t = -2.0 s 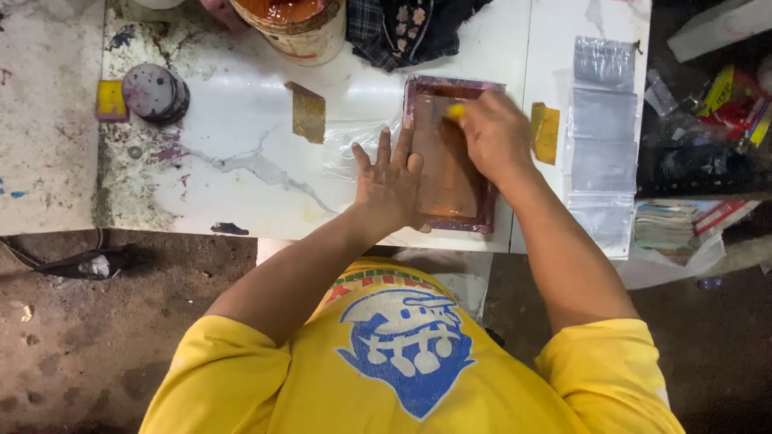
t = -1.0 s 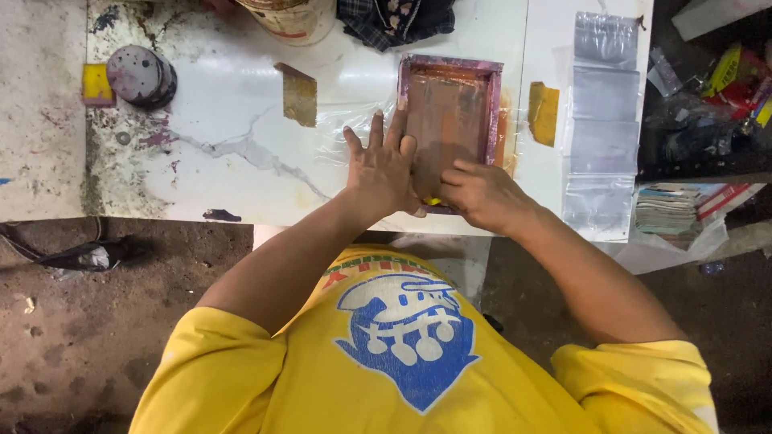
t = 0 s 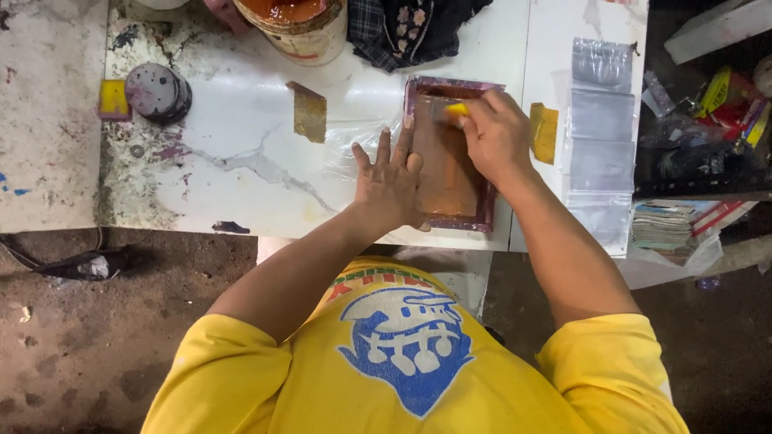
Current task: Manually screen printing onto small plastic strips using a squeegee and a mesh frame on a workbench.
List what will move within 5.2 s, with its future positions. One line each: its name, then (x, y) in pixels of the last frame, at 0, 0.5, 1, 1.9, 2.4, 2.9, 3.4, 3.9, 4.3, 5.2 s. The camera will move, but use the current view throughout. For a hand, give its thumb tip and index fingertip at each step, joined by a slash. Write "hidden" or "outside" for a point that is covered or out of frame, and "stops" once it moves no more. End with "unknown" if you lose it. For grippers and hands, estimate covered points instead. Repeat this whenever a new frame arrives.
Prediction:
small yellow squeegee: (457, 110) (452, 96) (444, 187) (456, 122) (454, 115) (454, 101) (436, 175) (451, 202) (458, 117) (458, 121)
right hand: (463, 119)/(466, 113) (463, 99)/(461, 96) (454, 195)/(457, 195) (463, 127)/(463, 121) (460, 120)/(462, 119) (460, 105)/(459, 107) (447, 177)/(449, 181) (456, 204)/(449, 199) (461, 126)/(464, 120) (466, 126)/(469, 128)

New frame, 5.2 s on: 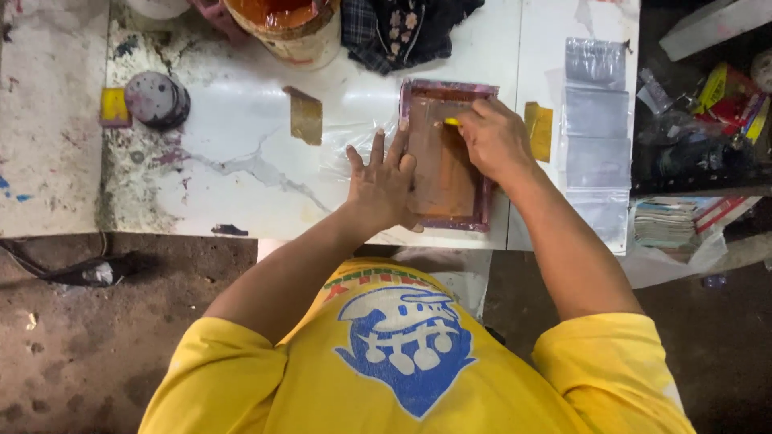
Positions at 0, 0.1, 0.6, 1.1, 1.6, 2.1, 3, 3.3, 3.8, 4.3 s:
small yellow squeegee: (452, 122) (450, 139) (442, 208) (447, 172) (447, 119) (439, 95) (433, 209) (455, 178) (449, 125) (449, 118)
right hand: (460, 126)/(463, 128) (460, 145)/(460, 147) (451, 216)/(456, 216) (455, 177)/(442, 164) (454, 125)/(455, 120) (446, 100)/(446, 99) (437, 211)/(451, 212) (459, 178)/(454, 183) (453, 132)/(458, 125) (456, 127)/(462, 127)

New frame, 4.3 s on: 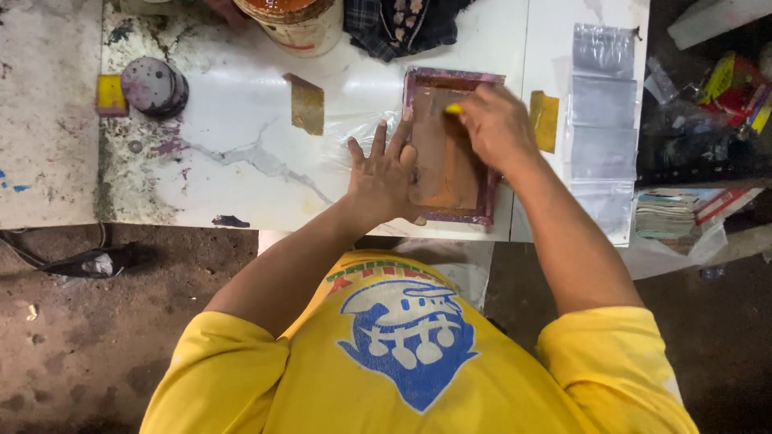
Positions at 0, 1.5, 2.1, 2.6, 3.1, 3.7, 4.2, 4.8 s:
small yellow squeegee: (455, 108) (465, 109) (461, 104) (462, 93) (450, 146) (445, 200) (457, 113) (450, 88)
right hand: (462, 118)/(467, 119) (474, 108)/(473, 102) (467, 108)/(470, 106) (467, 105)/(470, 98) (455, 153)/(454, 148) (448, 200)/(449, 201) (458, 122)/(466, 119) (459, 96)/(458, 93)

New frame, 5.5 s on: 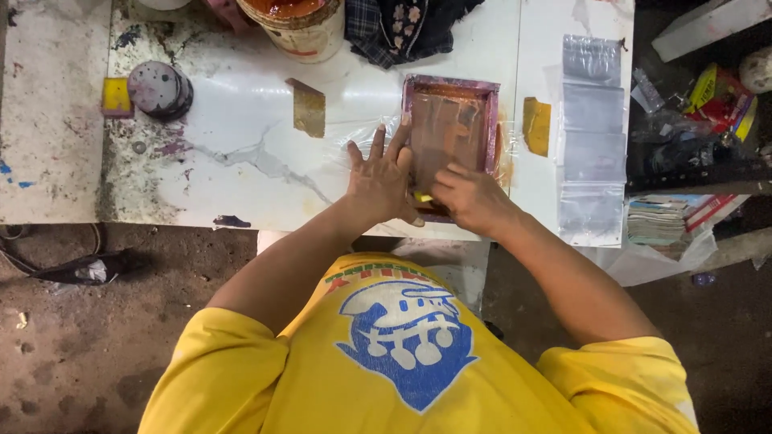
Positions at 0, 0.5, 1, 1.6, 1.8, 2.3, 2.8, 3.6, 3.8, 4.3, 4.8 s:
small yellow squeegee: (426, 198) (445, 201) (452, 121) (452, 101) (447, 135) (443, 194) (448, 104) (443, 197) (464, 131) (455, 106) (441, 196)
right hand: (437, 199)/(444, 201) (456, 201)/(451, 198) (458, 127)/(460, 118) (460, 107)/(460, 105) (452, 139)/(450, 139) (450, 202)/(454, 202) (458, 110)/(452, 104) (452, 204)/(454, 205) (470, 140)/(473, 131) (462, 113)/(462, 114) (450, 206)/(452, 206)

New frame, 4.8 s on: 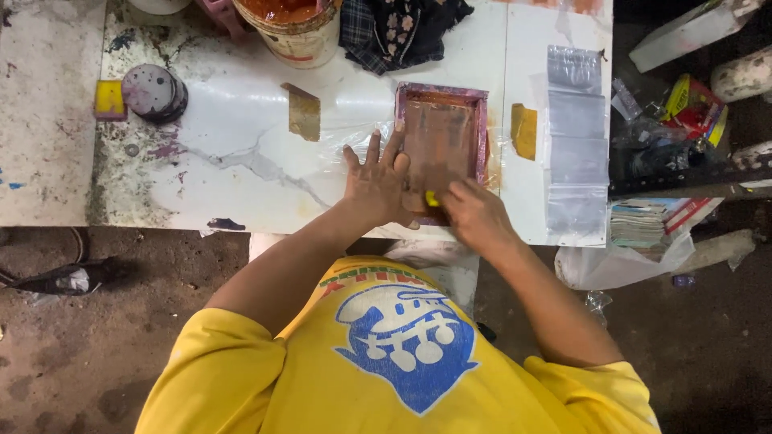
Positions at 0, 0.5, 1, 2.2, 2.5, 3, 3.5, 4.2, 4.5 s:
small yellow squeegee: (433, 199) (435, 209) (441, 213) (441, 213) (441, 213) (441, 213) (441, 213) (441, 213) (411, 212)
pink-edged mesh printing frame: (440, 154) (440, 154) (440, 154) (440, 154) (440, 154) (440, 154) (440, 154) (437, 151) (422, 144)
left hand: (414, 225)/(398, 167) (419, 224)/(398, 166) (421, 225)/(400, 157) (352, 169)/(338, 139) (352, 169)/(337, 137) (352, 167)/(336, 133) (394, 139)/(379, 130) (393, 156)/(382, 157) (376, 145)/(366, 150)
right hand: (442, 208)/(444, 208) (429, 220)/(438, 210) (506, 178)/(512, 164) (467, 199)/(482, 202) (467, 202)/(482, 203) (473, 200)/(483, 201) (509, 157)/(525, 152) stops

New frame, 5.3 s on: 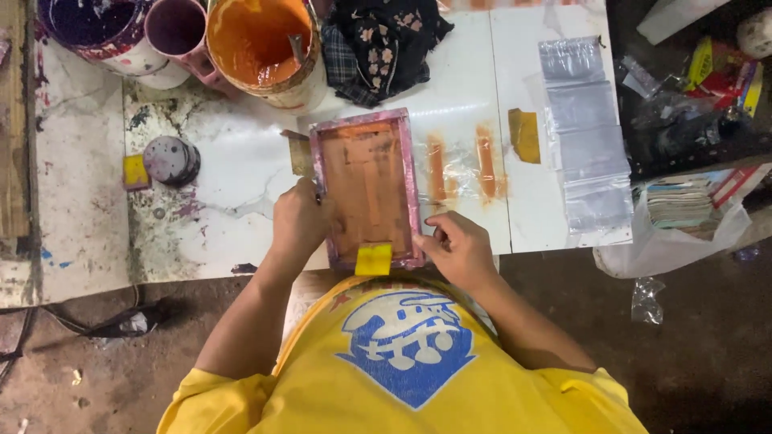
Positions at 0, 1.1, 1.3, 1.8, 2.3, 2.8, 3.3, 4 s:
small yellow squeegee: (374, 259) (488, 244) (483, 242) (488, 241) (503, 238) (503, 241) (408, 243) (373, 240)
pink-edged mesh printing frame: (365, 190) (498, 166) (493, 166) (498, 163) (516, 155) (514, 158) (407, 175) (365, 178)
left hand: (323, 204)/(315, 205) (337, 158)/(324, 151) (335, 156)/(328, 156) (333, 174)/(320, 159) (419, 214)/(404, 167) (412, 205)/(399, 164) (373, 204)/(358, 191) (326, 204)/(316, 198)
right hand: (418, 237)/(430, 229) (523, 221)/(529, 225) (521, 220)/(526, 225) (527, 218)/(530, 224) (538, 216)/(546, 217) (539, 217)/(546, 219) (446, 216)/(456, 221) (434, 214)/(443, 208)

